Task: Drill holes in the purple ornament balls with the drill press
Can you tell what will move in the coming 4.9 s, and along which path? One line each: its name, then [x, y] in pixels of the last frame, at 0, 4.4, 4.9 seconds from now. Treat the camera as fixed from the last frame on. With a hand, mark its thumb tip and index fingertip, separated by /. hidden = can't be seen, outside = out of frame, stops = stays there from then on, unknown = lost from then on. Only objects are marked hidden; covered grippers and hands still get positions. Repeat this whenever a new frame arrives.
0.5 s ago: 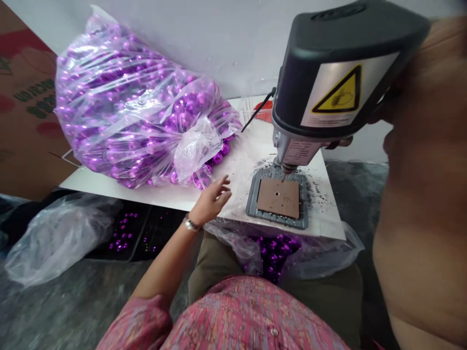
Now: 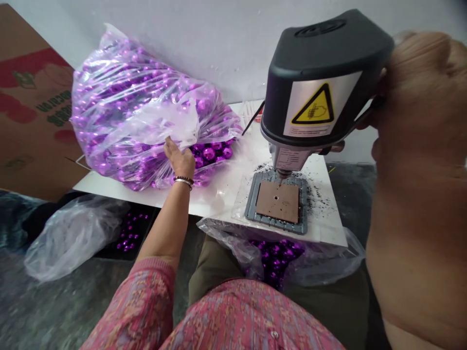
large clear bag of purple balls: [150, 117] [156, 128] [156, 128]
drill press lever with red knob: [366, 115] hidden [357, 170]
left hand: [186, 152]/[175, 139] [281, 203]/[278, 180] [280, 203]/[279, 181]

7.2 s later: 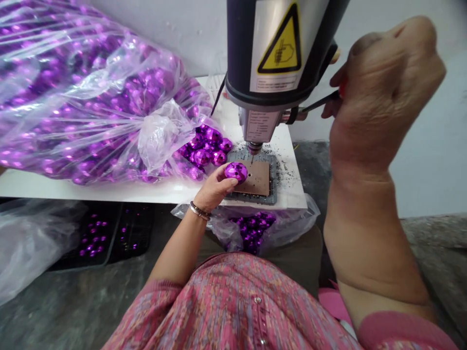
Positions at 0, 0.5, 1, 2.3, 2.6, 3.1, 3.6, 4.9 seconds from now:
drill press lever with red knob: [323, 102] [323, 99] [328, 87] [310, 134] [299, 140] [320, 106] [319, 109] [327, 91]
shiny purple ornament ball: [236, 173] [232, 170] [244, 167] [252, 171] [252, 172] [257, 204] hidden hidden
shiny purple ornament ball: [202, 157] [202, 157] [202, 157] [202, 157] [202, 157] [202, 157] [202, 154] [251, 171]
left hand: [239, 177]/[236, 164] [231, 165]/[229, 157] [249, 172]/[243, 159] [254, 180]/[252, 160] [255, 181]/[252, 161] [258, 216]/[262, 195] [210, 160]/[199, 145] [253, 180]/[250, 159]
right hand: [369, 32]/[368, 69] [371, 22]/[369, 62] outside/[372, 39] [315, 145]/[310, 148] [304, 159]/[300, 160] [367, 52]/[356, 91] [368, 62]/[346, 103] [372, 14]/[352, 62]

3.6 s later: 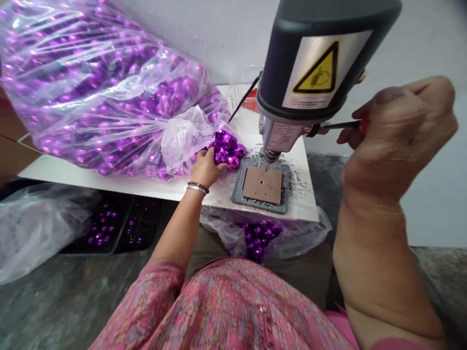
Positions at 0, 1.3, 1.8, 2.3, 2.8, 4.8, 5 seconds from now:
drill press lever with red knob: [344, 125] [354, 109] [336, 149] [335, 143] [345, 123] [353, 112] [348, 137]
shiny purple ornament ball: [217, 157] [264, 178] [264, 177] [264, 178] hidden hidden hidden
shiny purple ornament ball: [233, 162] [233, 162] [233, 162] [233, 162] [233, 162] [263, 177] [264, 177]
left hand: [224, 164]/[215, 148] [265, 187]/[263, 166] [265, 188]/[264, 167] [266, 188]/[264, 169] [257, 197]/[257, 180] [266, 187]/[263, 166] [267, 187]/[264, 166]
right hand: [399, 86]/[374, 122] [407, 45]/[382, 85] [338, 157]/[331, 160] [362, 142]/[343, 149] [419, 71]/[381, 107] [394, 45]/[386, 80] [354, 131]/[355, 141]

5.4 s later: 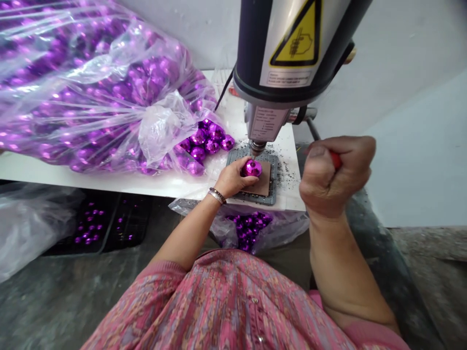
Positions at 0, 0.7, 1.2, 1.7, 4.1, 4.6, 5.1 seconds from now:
drill press lever with red knob: [317, 138] [332, 103] [334, 103] [332, 107] hidden [321, 132] [314, 138]
shiny purple ornament ball: [195, 168] [195, 168] [195, 168] [193, 169] [251, 167] stops
left hand: [255, 179]/[253, 159] [255, 179]/[251, 162] [240, 191]/[244, 175] [190, 171]/[186, 165] [254, 178]/[252, 156] [256, 179]/[253, 158] [256, 179]/[255, 162]
right hand: [318, 151]/[309, 152] [403, 39]/[373, 89] [389, 18]/[367, 61] [410, 21]/[358, 85] unknown

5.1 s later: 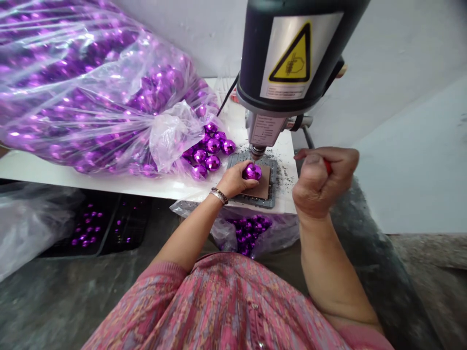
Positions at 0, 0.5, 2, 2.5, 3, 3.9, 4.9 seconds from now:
drill press lever with red knob: [310, 144] [327, 110] hidden hidden [329, 107] [310, 143] [323, 120]
shiny purple ornament ball: [199, 172] [199, 172] [238, 176] [247, 173] [251, 173] [252, 173] [266, 230]
left hand: [256, 182]/[255, 166] [256, 188]/[254, 169] [243, 183]/[234, 167] [247, 181]/[249, 165] [251, 182]/[254, 163] [252, 183]/[255, 164] [250, 190]/[247, 173]
right hand: [311, 160]/[304, 159] [366, 49]/[349, 84] unknown

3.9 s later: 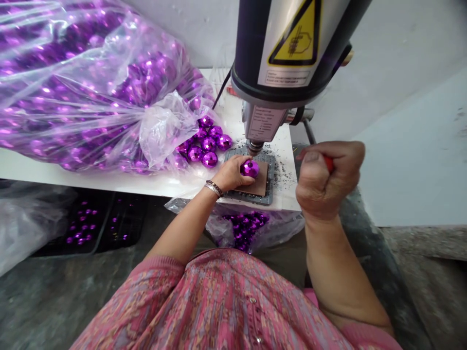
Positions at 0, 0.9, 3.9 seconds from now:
drill press lever with red knob: [312, 138] [326, 113] [334, 95]
shiny purple ornament ball: [250, 169] [263, 227] hidden
shiny purple ornament ball: [209, 159] [209, 159] [248, 169]
left hand: [249, 180]/[252, 160] [247, 187]/[244, 170] [250, 179]/[251, 161]
right hand: [314, 152]/[306, 154] [372, 66]/[358, 99] [376, 17]/[385, 60]

